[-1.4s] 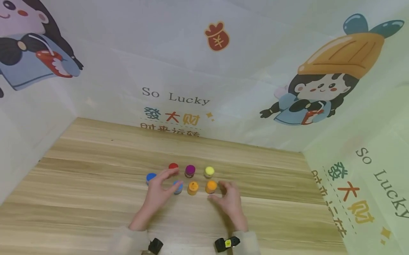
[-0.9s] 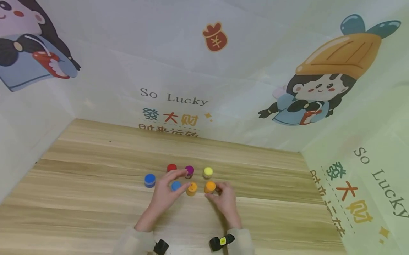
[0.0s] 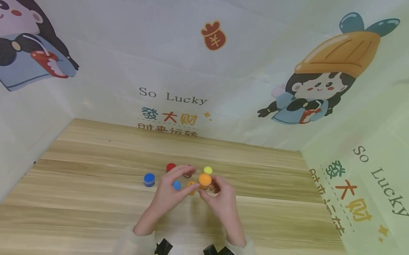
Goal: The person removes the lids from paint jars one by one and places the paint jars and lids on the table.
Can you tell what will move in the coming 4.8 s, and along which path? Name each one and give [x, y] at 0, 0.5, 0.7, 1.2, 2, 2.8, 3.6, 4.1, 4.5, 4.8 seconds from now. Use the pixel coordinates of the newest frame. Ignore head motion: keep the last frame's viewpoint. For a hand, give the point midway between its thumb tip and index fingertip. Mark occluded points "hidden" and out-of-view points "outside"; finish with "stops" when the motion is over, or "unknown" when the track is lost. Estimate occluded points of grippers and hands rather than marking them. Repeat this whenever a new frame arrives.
orange paint jar: [204, 183] [204, 183] [204, 183] [204, 184] [202, 185] [200, 186] stops
orange lid: [205, 179] [204, 178] [204, 179] [205, 180] [202, 181] [200, 181] stops
right hand: [198, 180] [196, 180] [197, 181] [197, 183] [194, 183] [193, 184] stops

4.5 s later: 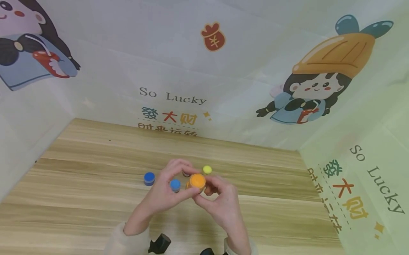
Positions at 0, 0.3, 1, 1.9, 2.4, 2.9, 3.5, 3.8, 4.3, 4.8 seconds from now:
orange paint jar: [197, 184] [197, 185] [196, 185] [195, 186] [195, 185] [203, 184] [207, 184] stops
orange lid: [197, 181] [197, 181] [196, 181] [196, 182] [194, 180] [172, 169] [129, 161] [122, 163] [123, 171] [123, 177]
left hand: [195, 179] [196, 178] [194, 179] [194, 179] [193, 177] [172, 168] [131, 161] [125, 162] [125, 168] [125, 173]
right hand: [191, 183] [191, 183] [190, 183] [189, 184] [189, 184] [196, 183] [201, 183] stops

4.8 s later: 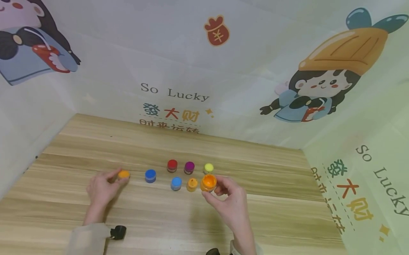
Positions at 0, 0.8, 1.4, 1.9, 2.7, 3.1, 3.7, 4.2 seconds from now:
orange paint jar: [208, 183] [221, 183] [240, 188] [242, 192] [239, 195] stops
left hand: [126, 170] [126, 172] [137, 166] [147, 167] [151, 169] stops
right hand: [202, 182] [212, 182] [229, 186] [234, 189] [232, 191] [231, 192] [231, 192] [230, 187]

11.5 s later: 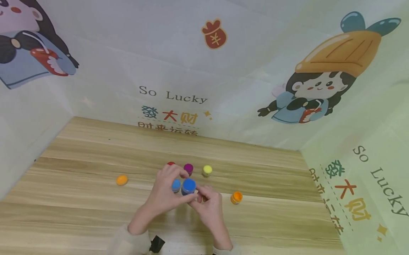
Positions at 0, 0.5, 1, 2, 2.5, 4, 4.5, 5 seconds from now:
dark blue paint jar: [189, 189] [188, 188] [195, 188] [206, 187] [204, 188] [219, 195] [226, 200] [236, 203]
dark blue lid: [189, 184] [188, 184] [171, 176] [122, 163] [107, 171] [108, 177] stops
left hand: [190, 183] [189, 181] [172, 174] [126, 162] [113, 167] [127, 166] [157, 168] [164, 172]
right hand: [183, 185] [182, 187] [188, 185] [198, 186] [196, 187] [210, 194] [218, 198] [226, 201]

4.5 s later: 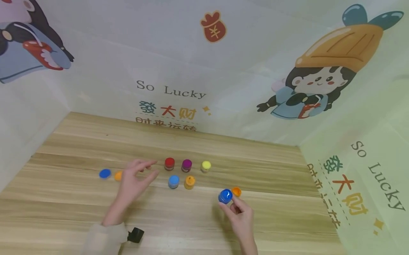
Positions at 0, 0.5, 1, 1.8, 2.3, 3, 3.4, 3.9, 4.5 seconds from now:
dark blue paint jar: [225, 196] [235, 199] [253, 205] [251, 207] stops
light blue paint jar: [174, 181] [174, 181] [174, 181] [174, 181] [174, 181] [173, 180] [179, 181] [186, 187] [192, 195]
left hand: [156, 164] [162, 168] [169, 173] [173, 176] [173, 176] [173, 176] [178, 177] [185, 184] [191, 191]
right hand: [217, 194] [225, 197] [243, 202] [243, 203] [243, 203] [236, 196] [215, 190] [194, 190] [186, 191]

